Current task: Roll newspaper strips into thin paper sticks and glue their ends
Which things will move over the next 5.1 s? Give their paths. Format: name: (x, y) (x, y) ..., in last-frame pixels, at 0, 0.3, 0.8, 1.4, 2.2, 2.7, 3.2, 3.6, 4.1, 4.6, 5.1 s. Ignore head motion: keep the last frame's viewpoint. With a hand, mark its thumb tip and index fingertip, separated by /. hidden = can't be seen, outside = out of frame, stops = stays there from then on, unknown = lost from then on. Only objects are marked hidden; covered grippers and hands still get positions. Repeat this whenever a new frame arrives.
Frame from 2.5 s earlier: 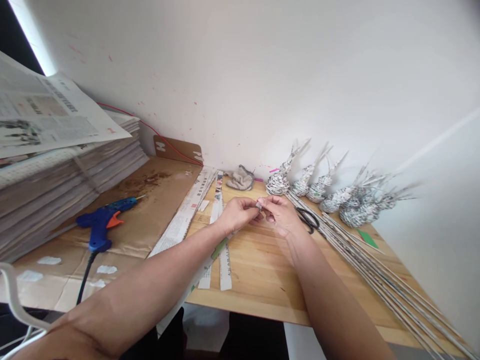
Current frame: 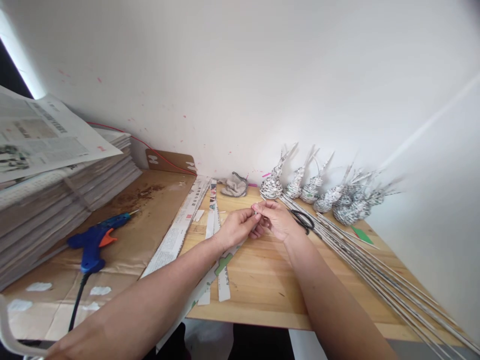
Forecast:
newspaper strip / thin rolled paper stick: (222, 264) (224, 262) (225, 260) (228, 256) (232, 252) (231, 252) (252, 231) (255, 230) (256, 225) (259, 220) (259, 220)

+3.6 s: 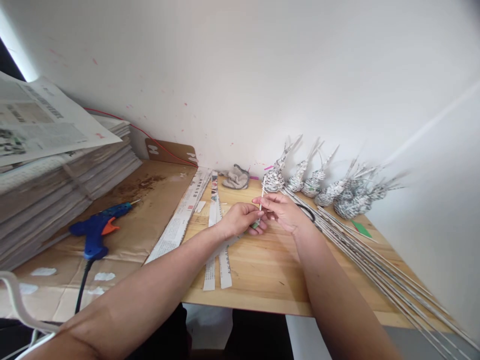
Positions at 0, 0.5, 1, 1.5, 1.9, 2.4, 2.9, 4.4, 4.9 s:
newspaper strip / thin rolled paper stick: (257, 221) (258, 216) (261, 212) (261, 211) (262, 208) (262, 208) (262, 208) (252, 192) (258, 201)
left hand: (268, 211)/(267, 221) (267, 211)/(267, 220) (267, 212)/(268, 221) (269, 212)/(267, 221) (269, 213)/(268, 221) (269, 213)/(268, 221) (268, 215)/(267, 223) (258, 198)/(263, 206) (264, 208)/(266, 214)
right hand: (259, 199)/(257, 204) (259, 199)/(258, 203) (259, 199)/(260, 204) (261, 198)/(261, 203) (262, 196)/(260, 201) (262, 198)/(260, 202) (262, 197)/(259, 202) (241, 181)/(243, 190) (260, 196)/(249, 198)

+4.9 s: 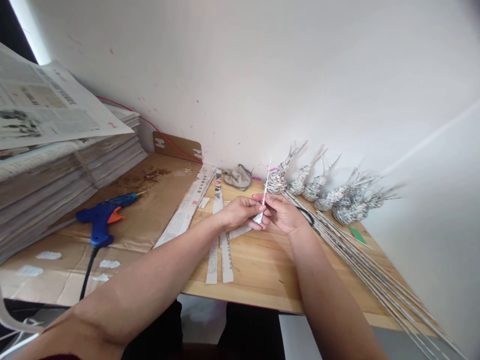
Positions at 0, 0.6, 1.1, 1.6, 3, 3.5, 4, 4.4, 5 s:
newspaper strip / thin rolled paper stick: (263, 201) (266, 198) (269, 193) (269, 192) (272, 188) (273, 187) (274, 185) (275, 185) (279, 181)
right hand: (265, 196)/(254, 197) (267, 194)/(260, 196) (266, 197)/(265, 201) stops

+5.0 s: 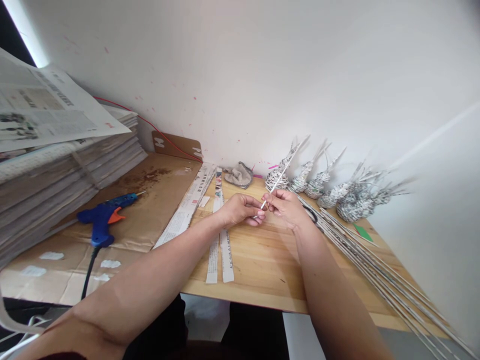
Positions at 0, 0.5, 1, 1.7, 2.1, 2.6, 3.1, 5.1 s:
newspaper strip / thin rolled paper stick: (280, 178) (281, 176) (284, 175) (283, 175) (284, 174) (282, 179) (281, 178) (254, 157)
left hand: (268, 213)/(266, 211) (268, 211)/(265, 209) (266, 206)/(263, 207) (264, 202)/(262, 203) (265, 203)/(263, 205) (265, 203)/(263, 206) (264, 202)/(262, 204) (250, 180)/(249, 184)
right hand: (265, 195)/(265, 200) (267, 192)/(266, 196) (266, 191)/(268, 199) (267, 188)/(270, 196) (264, 190)/(265, 193) (267, 189)/(268, 197) (263, 192)/(265, 197) (234, 177)/(241, 183)

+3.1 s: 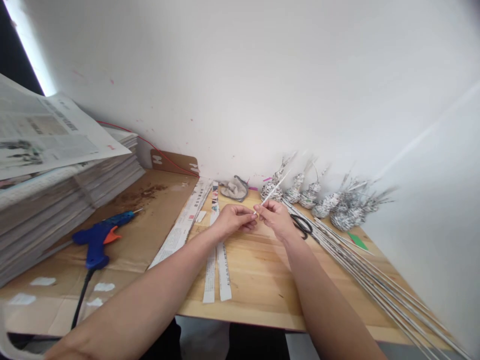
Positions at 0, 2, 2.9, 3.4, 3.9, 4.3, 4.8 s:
newspaper strip / thin rolled paper stick: (273, 191) (247, 172) (272, 190) stops
left hand: (259, 216)/(257, 216) (244, 195)/(244, 198) (259, 216)/(257, 217) stops
right hand: (257, 205)/(260, 210) (230, 191)/(237, 196) (263, 200)/(259, 202) (265, 199)/(265, 203) (267, 197)/(263, 198) (267, 198)/(266, 203) (259, 205)/(257, 204)

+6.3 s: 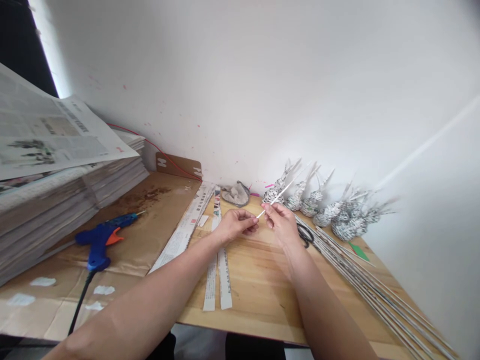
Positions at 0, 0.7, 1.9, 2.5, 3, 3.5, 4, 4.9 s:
newspaper strip / thin rolled paper stick: (277, 197) (286, 195) (291, 202) (285, 199) (289, 201) (282, 214) (276, 230) (273, 233)
left hand: (261, 219)/(258, 222) (260, 218)/(257, 221) (257, 214)/(256, 217) (256, 212)/(255, 215) (254, 210)/(251, 211) stops
right hand: (265, 206)/(264, 210) (270, 204)/(270, 209) (273, 204)/(269, 202) (269, 205)/(267, 204) (272, 202)/(273, 210) (259, 212)/(257, 208) (258, 214)/(254, 215) (255, 214)/(255, 223)

